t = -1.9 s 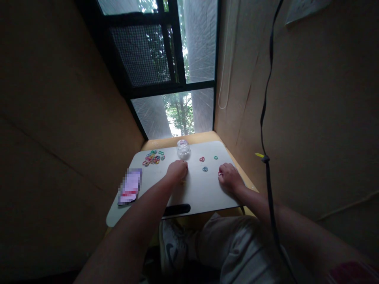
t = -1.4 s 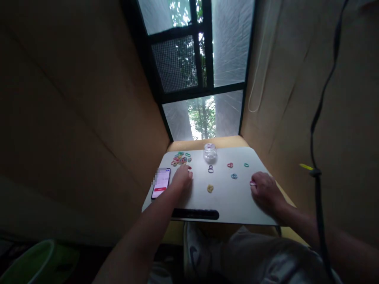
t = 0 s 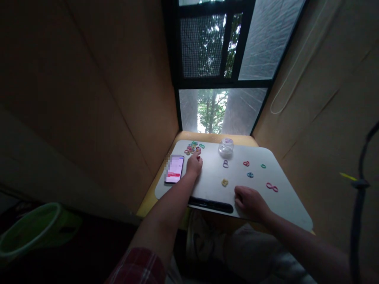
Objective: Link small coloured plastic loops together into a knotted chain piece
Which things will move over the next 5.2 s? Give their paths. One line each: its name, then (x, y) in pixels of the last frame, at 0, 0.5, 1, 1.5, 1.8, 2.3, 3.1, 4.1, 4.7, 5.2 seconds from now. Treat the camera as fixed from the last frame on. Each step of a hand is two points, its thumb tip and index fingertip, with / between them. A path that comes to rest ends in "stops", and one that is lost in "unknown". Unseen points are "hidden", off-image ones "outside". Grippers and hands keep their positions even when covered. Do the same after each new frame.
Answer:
green plastic loop piece: hidden hidden hidden (230, 188) (230, 192) (230, 193) (231, 195) stops
left hand: (200, 159)/(200, 152) (195, 157)/(196, 155) (228, 186)/(228, 183) (228, 193)/(230, 190) (227, 194)/(230, 192) (227, 196)/(229, 193) (229, 196)/(230, 193) (231, 199)/(234, 195) (230, 194)/(231, 193) (231, 198)/(232, 195)
right hand: (239, 199)/(240, 200) (240, 199)/(240, 200) (240, 198)/(239, 198) (234, 193)/(230, 190) (233, 193)/(232, 195) (235, 197)/(231, 195) (232, 196)/(235, 199) (233, 197)/(238, 202) (233, 197)/(231, 198) (233, 197)/(235, 201)

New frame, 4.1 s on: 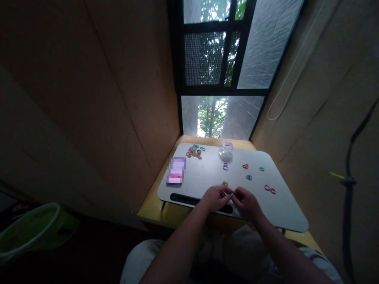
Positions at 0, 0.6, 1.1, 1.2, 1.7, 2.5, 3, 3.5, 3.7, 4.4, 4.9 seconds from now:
right hand: (232, 195)/(237, 200) (232, 196)/(231, 197) (232, 195)/(234, 199) (233, 195)/(234, 200) (233, 195)/(231, 194) (232, 195)/(236, 199) stops

